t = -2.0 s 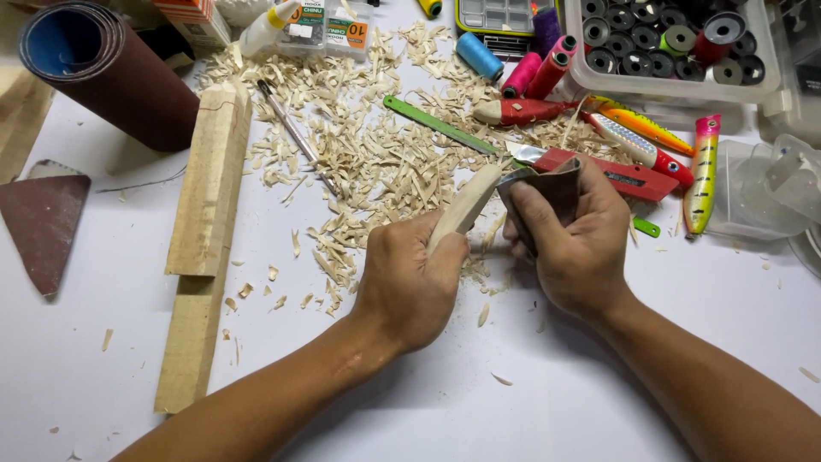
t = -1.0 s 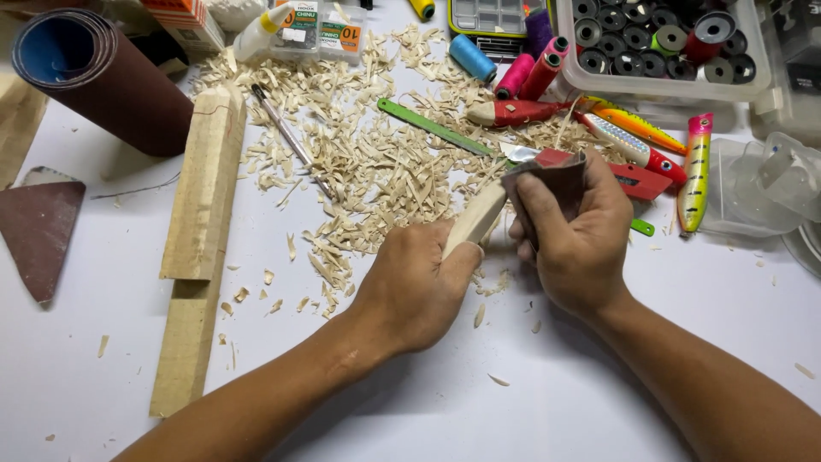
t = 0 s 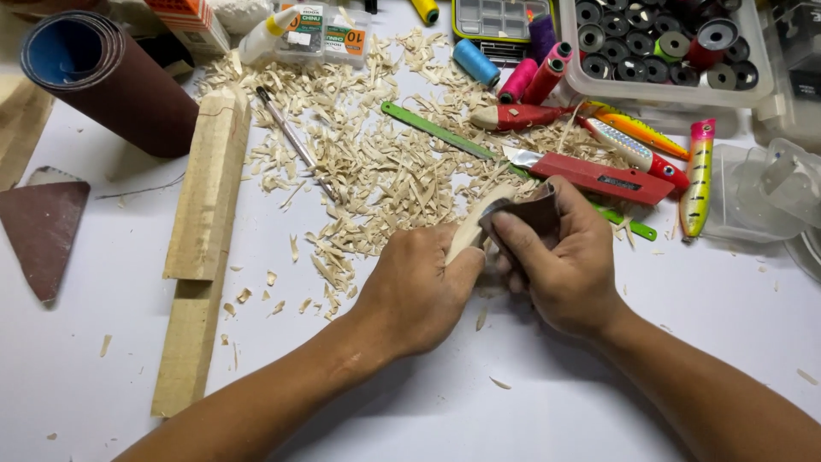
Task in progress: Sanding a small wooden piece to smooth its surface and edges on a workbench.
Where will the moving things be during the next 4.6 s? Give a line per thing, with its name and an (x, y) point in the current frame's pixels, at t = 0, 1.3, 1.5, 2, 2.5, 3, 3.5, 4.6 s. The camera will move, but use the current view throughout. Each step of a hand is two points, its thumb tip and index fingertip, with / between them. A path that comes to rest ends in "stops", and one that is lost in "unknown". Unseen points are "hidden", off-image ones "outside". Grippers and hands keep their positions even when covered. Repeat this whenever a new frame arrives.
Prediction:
folded brown sandpaper piece: (527, 221) (540, 199) (522, 220) (523, 219) (556, 196) (528, 220) (530, 226) (537, 211)
left hand: (478, 249)/(492, 280) (473, 247)/(461, 279) (473, 248)/(462, 280) (475, 249)/(482, 274) (472, 247)/(457, 278) (473, 251)/(468, 277) (472, 255)/(470, 282) (472, 254)/(472, 282)
right hand: (504, 207)/(519, 215) (505, 199)/(519, 204) (493, 214)/(501, 216) (496, 214)/(505, 219) (518, 188)/(524, 194) (500, 208)/(518, 216) (500, 222)/(517, 226) (502, 213)/(511, 219)

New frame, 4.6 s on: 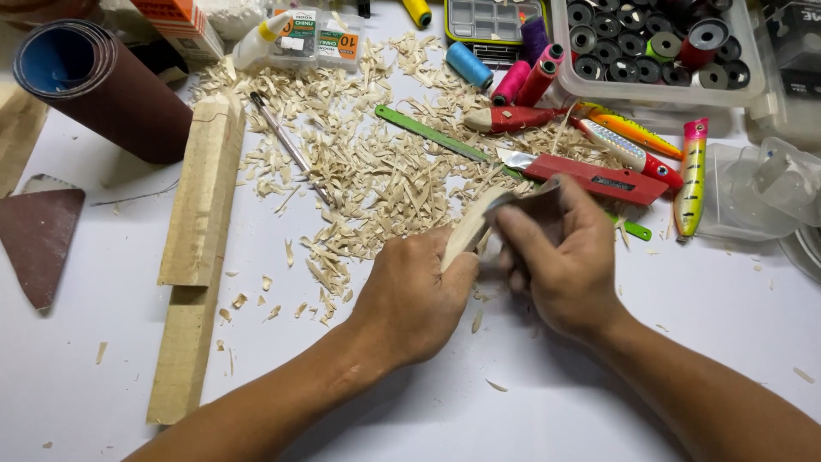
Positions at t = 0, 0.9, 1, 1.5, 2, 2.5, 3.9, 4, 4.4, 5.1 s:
small carved wooden lure body: (466, 232) (460, 236) (460, 232) (461, 230) (463, 227) (465, 226) (396, 196) (399, 195) (469, 214) (524, 203)
folded brown sandpaper piece: (531, 212) (525, 225) (524, 217) (519, 234) (526, 234) (550, 200) (479, 186) stops
left hand: (467, 255)/(467, 284) (466, 256)/(468, 292) (467, 256)/(450, 289) (464, 255)/(449, 292) (463, 255)/(432, 283) (467, 253)/(461, 296) (433, 211)/(442, 202) (436, 213)/(449, 204) (462, 228)/(444, 195) (472, 230)/(459, 204)
right hand: (496, 214)/(505, 220) (494, 221)/(508, 227) (498, 213)/(514, 220) (490, 223)/(514, 232) (499, 222)/(520, 228) (512, 194)/(527, 200) (522, 214)/(501, 208) (502, 240)/(507, 204) (507, 239)/(502, 193) (573, 177)/(537, 197)

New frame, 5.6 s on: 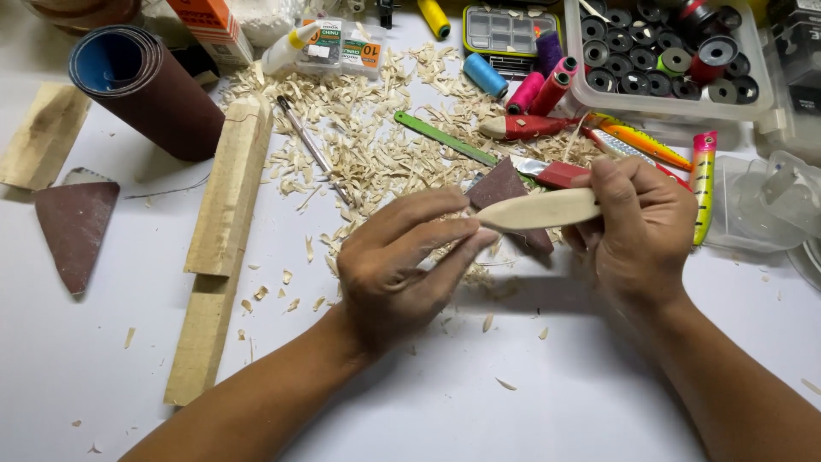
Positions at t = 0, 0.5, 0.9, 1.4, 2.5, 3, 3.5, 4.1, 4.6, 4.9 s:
small carved wooden lure body: (554, 208) (522, 213) (501, 228) (483, 216) (473, 220) (479, 224) (467, 208) (466, 224) (465, 226) (455, 211)
left hand: (500, 247)/(481, 213) (469, 214)/(467, 204) (487, 227)/(473, 201) (461, 208)/(450, 175) (467, 217)/(459, 185) (467, 219)/(464, 193) (452, 207)/(442, 167) (439, 239)/(468, 196) (435, 242)/(470, 196) (430, 232)/(449, 182)
right hand: (594, 164)/(573, 199) (568, 188)/(536, 196) (496, 245)/(505, 201) (503, 246)/(515, 207) (517, 225)/(518, 207) (507, 235)/(514, 209) (515, 223)/(531, 205) (514, 249)/(531, 240) (523, 258)/(524, 250) (519, 209)/(526, 201)

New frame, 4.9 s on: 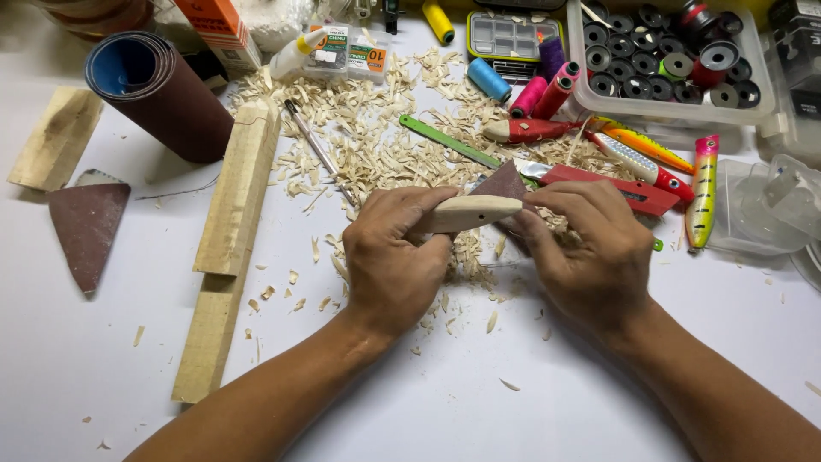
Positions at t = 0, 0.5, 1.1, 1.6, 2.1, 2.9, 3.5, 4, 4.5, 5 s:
small carved wooden lure body: (459, 213) (461, 212) (475, 236) (474, 235) (483, 247) (491, 255) (489, 250) (483, 257) stops
folded brown sandpaper piece: (504, 185) (528, 210) (557, 199) (556, 198) (542, 212) (558, 234) (536, 225) (532, 232) (530, 238) (535, 241)
left hand: (435, 234)/(454, 185) (454, 226)/(458, 185) (473, 249)/(478, 206) (468, 247)/(477, 209) (514, 265)/(497, 227) (507, 271)/(493, 249) (516, 267)/(490, 252) (514, 258)/(475, 272) (506, 266)/(481, 268) (515, 268)/(470, 282)
right hand: (522, 212)/(529, 204) (510, 227)/(528, 169) (555, 198)/(564, 191) (539, 201)/(554, 196) (534, 214)/(550, 200) (554, 243)/(549, 232) (526, 228)/(519, 241) (526, 234)/(514, 245) (522, 243)/(513, 255) (531, 241)/(518, 255)

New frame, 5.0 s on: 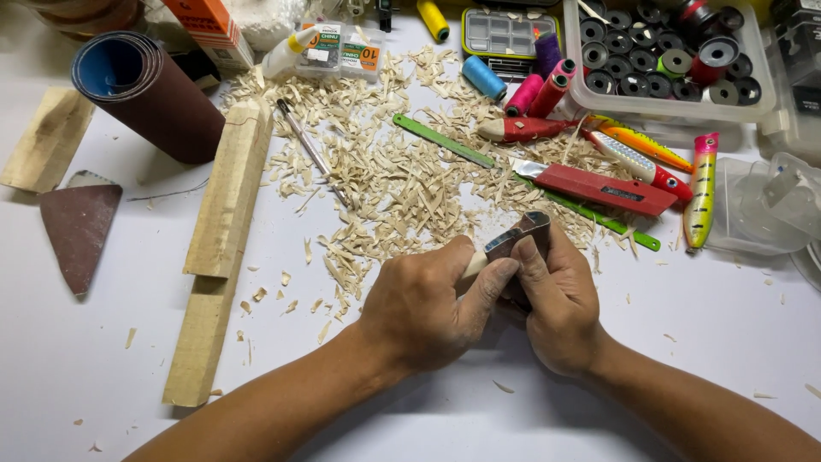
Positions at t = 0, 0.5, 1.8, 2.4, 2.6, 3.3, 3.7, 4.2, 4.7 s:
small carved wooden lure body: (473, 266) (471, 265) (469, 255) stops
left hand: (506, 272)/(460, 286) (508, 270)/(457, 288) (499, 257)/(461, 277) (496, 256)/(462, 275) (498, 256)/(454, 282) (494, 254)/(459, 275) (509, 259)/(450, 289) (493, 250)/(459, 277) (506, 256)/(451, 287)
right hand: (522, 244)/(510, 258) (528, 243)/(510, 260) (516, 235)/(500, 254) (514, 235)/(493, 254) (515, 235)/(495, 254) (512, 238)/(491, 251) (529, 227)/(507, 248) (513, 237)/(493, 254) (524, 231)/(503, 256)

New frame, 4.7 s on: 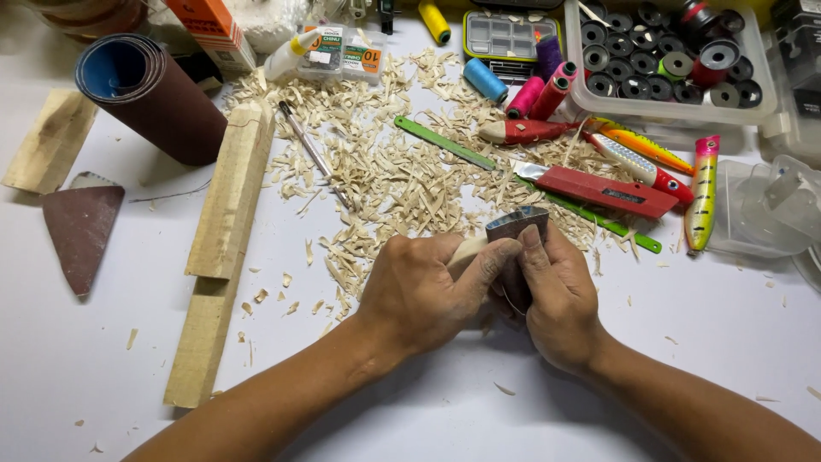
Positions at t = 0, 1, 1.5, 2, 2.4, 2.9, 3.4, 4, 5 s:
folded brown sandpaper piece: (516, 243) (503, 252) (511, 248) (503, 252) (513, 248) (503, 254) (510, 252) stops
left hand: (508, 255)/(453, 286) (492, 250)/(465, 260) (498, 249)/(460, 281) (491, 250)/(472, 262) (503, 252)/(451, 279) (489, 249)/(476, 254) (497, 251)/(462, 275) (502, 250)/(459, 275) (505, 254)/(460, 278)
right hand: (526, 231)/(504, 256) (508, 238)/(496, 265) (520, 234)/(497, 253) (507, 240)/(490, 264) (523, 234)/(501, 260) (507, 240)/(491, 266) (517, 235)/(496, 260) (519, 237)/(502, 264) (521, 238)/(509, 268)

